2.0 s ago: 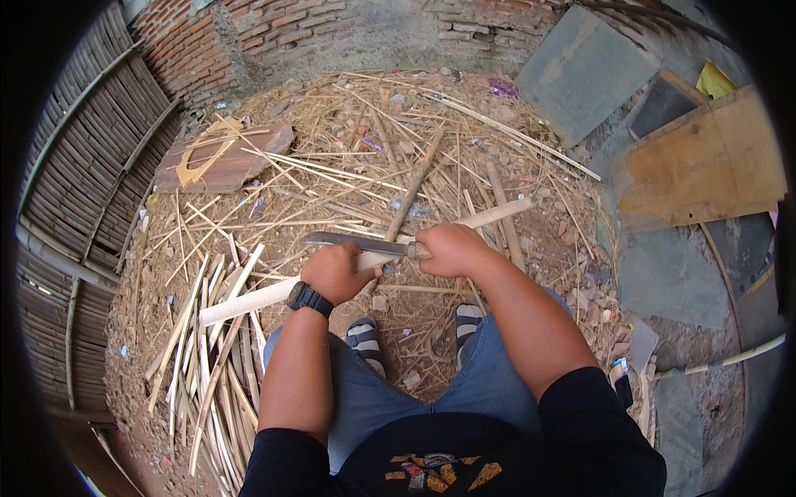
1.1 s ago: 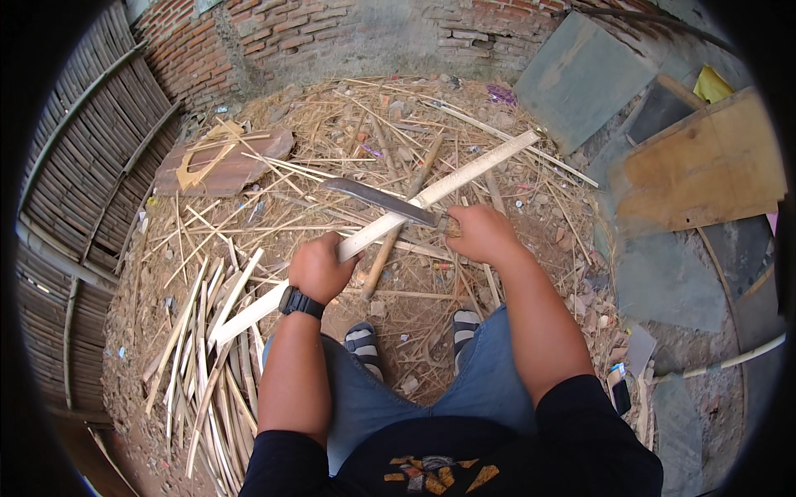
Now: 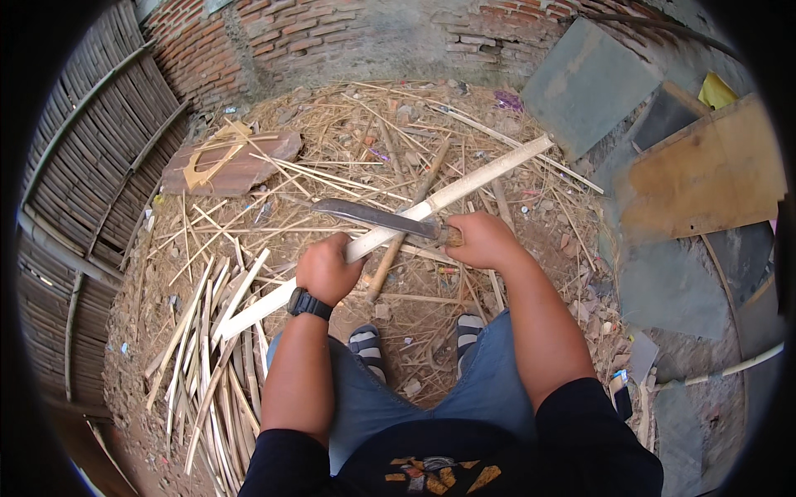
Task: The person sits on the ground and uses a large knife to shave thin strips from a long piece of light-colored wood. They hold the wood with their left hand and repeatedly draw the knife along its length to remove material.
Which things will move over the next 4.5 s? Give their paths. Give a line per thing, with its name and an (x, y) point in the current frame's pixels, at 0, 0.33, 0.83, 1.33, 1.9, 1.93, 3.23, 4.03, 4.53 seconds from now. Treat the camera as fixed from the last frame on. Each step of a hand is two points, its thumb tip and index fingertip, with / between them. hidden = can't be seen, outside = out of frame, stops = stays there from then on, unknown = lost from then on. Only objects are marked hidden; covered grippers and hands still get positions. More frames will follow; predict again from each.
long pale bamboo strip: (383, 232) (384, 232) (383, 234) (387, 243) (384, 233) (383, 234) (381, 241) (382, 276) (383, 236)
large knife with wooden handle: (393, 221) (408, 207) (404, 213) (397, 224) (409, 206) (406, 208) (397, 226) (389, 267) (400, 218)
left hand: (366, 256)/(347, 250) (368, 256)/(349, 249) (368, 258)/(348, 251) (375, 264)/(354, 257) (368, 257)/(349, 251) (368, 257)/(349, 252) (370, 262)/(349, 256) (390, 291)/(368, 273) (367, 259)/(345, 255)
right hand: (448, 251)/(452, 228) (453, 246)/(462, 227) (453, 250)/(457, 228) (444, 254)/(449, 235) (452, 243)/(458, 225) (450, 244)/(456, 226) (444, 254)/(447, 235) (427, 281)/(428, 262) (454, 246)/(457, 223)

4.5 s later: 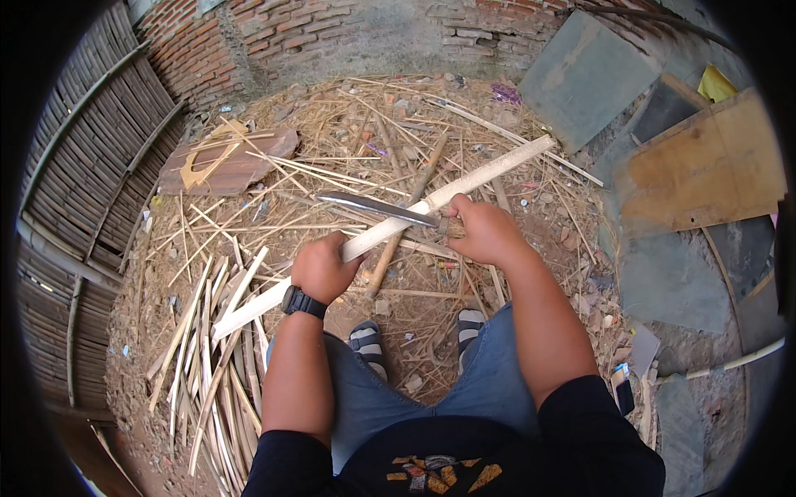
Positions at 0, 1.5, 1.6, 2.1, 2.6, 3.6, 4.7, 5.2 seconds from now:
long pale bamboo strip: (382, 231) (383, 225) (381, 230) (380, 237) (381, 240) (382, 249) (382, 261) (385, 262)
large knife with wooden handle: (399, 212) (433, 176) (425, 191) (413, 201) (400, 219) (399, 226) (396, 243) (396, 243)
left hand: (366, 255)/(344, 251) (364, 252)/(347, 247) (363, 253)/(347, 248) (370, 257)/(348, 254) (370, 261)/(351, 256) (380, 268)/(359, 259) (386, 278)/(362, 266) (387, 278)/(365, 265)
right hand: (454, 241)/(457, 217) (468, 223)/(475, 201) (464, 231)/(469, 209) (456, 239)/(461, 216) (448, 249)/(450, 228) (444, 256)/(449, 237) (439, 267)/(444, 249) (438, 268)/(445, 248)

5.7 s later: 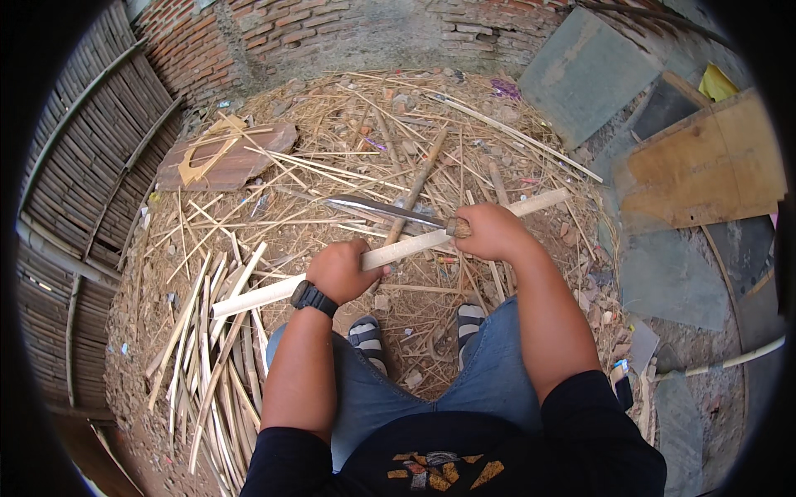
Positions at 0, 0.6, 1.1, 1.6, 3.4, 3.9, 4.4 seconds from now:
long pale bamboo strip: (393, 252) (388, 248) (382, 221) (376, 215) (390, 231) (400, 229) (382, 224)
large knife with wooden handle: (405, 215) (433, 167) (433, 173) (451, 144) hidden hidden (719, 288)
left hand: (386, 271)/(364, 261) (381, 269)/(357, 260) (366, 251)/(342, 248) (365, 244)/(343, 243) (395, 246)/(375, 242) (408, 243)/(388, 238) (393, 237)/(374, 235)
right hand: (454, 247)/(461, 229) (480, 217)/(483, 196) (481, 216)/(484, 192) (480, 199)/(490, 187) unknown

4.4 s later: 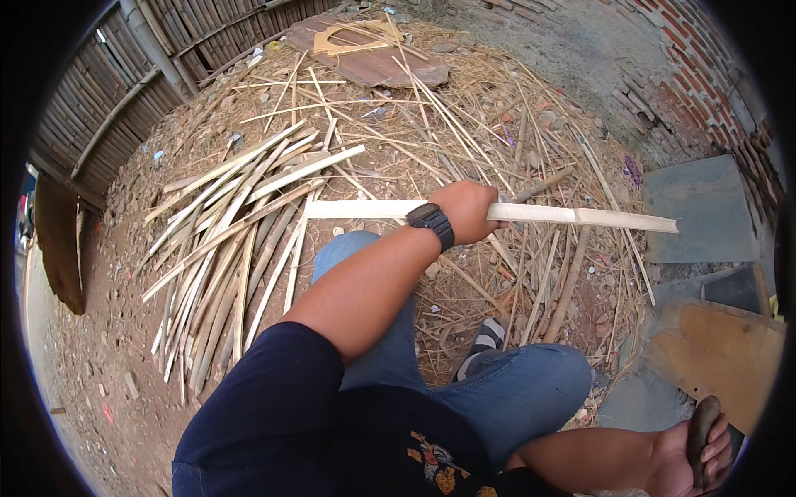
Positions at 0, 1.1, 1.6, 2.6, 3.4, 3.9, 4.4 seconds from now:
long pale bamboo strip: (504, 211) (512, 209) (514, 202) (504, 198) (492, 207) stops
large knife with wooden handle: (706, 437) (536, 218) (570, 198) (565, 201) (519, 209) (526, 203) (526, 204)
left hand: (506, 228)/(489, 214) (487, 220)/(469, 201) (480, 216)/(462, 199) (477, 213)/(457, 197) (473, 218)/(455, 202) stops

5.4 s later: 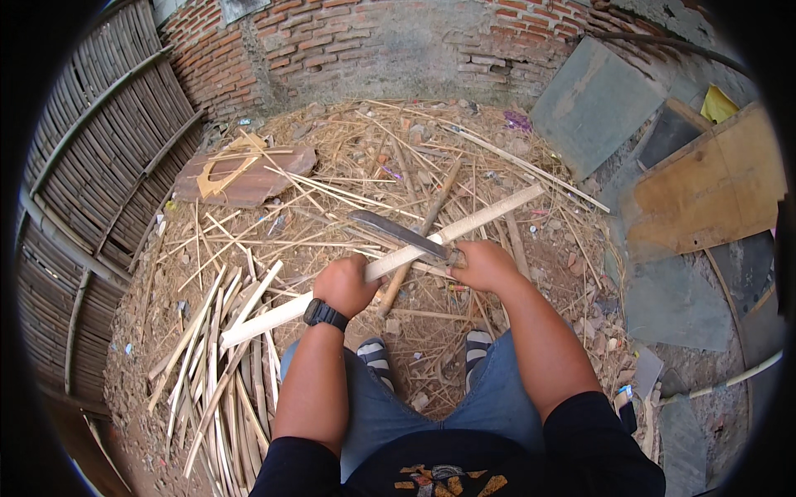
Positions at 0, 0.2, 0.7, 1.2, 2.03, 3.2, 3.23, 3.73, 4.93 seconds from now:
large knife with wooden handle: (413, 239) (411, 240) (409, 245) (409, 250) (410, 256) (421, 232) (416, 241) stops
right hand: (451, 274)/(461, 258) (450, 275)/(459, 258) (447, 279)/(455, 261) (446, 282)/(455, 264) (444, 286)/(456, 271) (467, 267)/(475, 251) (465, 270)/(472, 253) stops

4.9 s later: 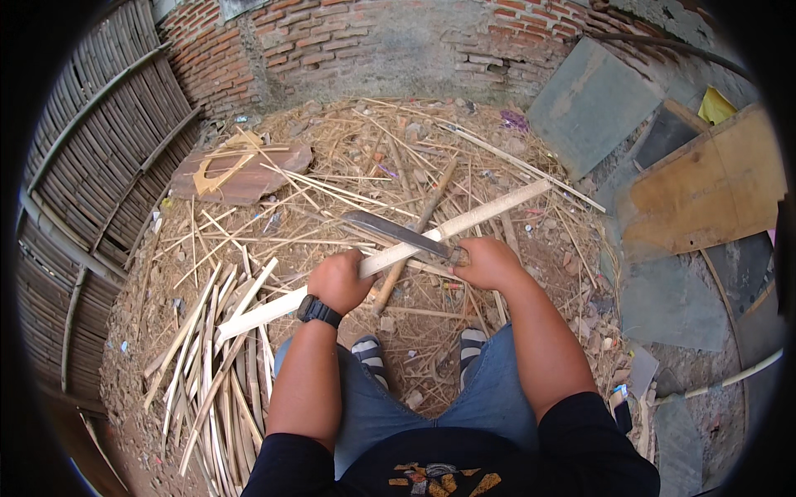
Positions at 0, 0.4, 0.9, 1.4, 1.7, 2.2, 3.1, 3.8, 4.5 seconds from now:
long pale bamboo strip: (388, 257) (391, 262) (390, 263) (390, 269) (389, 270) (388, 275) (387, 276) (390, 275) (392, 235)
large knife with wooden handle: (412, 239) (407, 246) (406, 246) (402, 256) (400, 255) (398, 264) (397, 264) (397, 264) (425, 208)
left hand: (378, 276)/(360, 271) (383, 279)/(362, 272) (382, 280)/(363, 273) (385, 284)/(366, 276) (385, 285)/(365, 277) (390, 291)/(370, 278) (391, 292)/(370, 278) (393, 292)/(368, 278) (381, 267)/(354, 263)
right hand: (455, 272)/(464, 255) (449, 278)/(455, 259) (450, 280)/(454, 259) (445, 286)/(453, 268) (442, 286)/(451, 269) (439, 293)/(447, 274) (437, 291)/(447, 274) (436, 292)/(443, 273) (467, 249)/(476, 236)

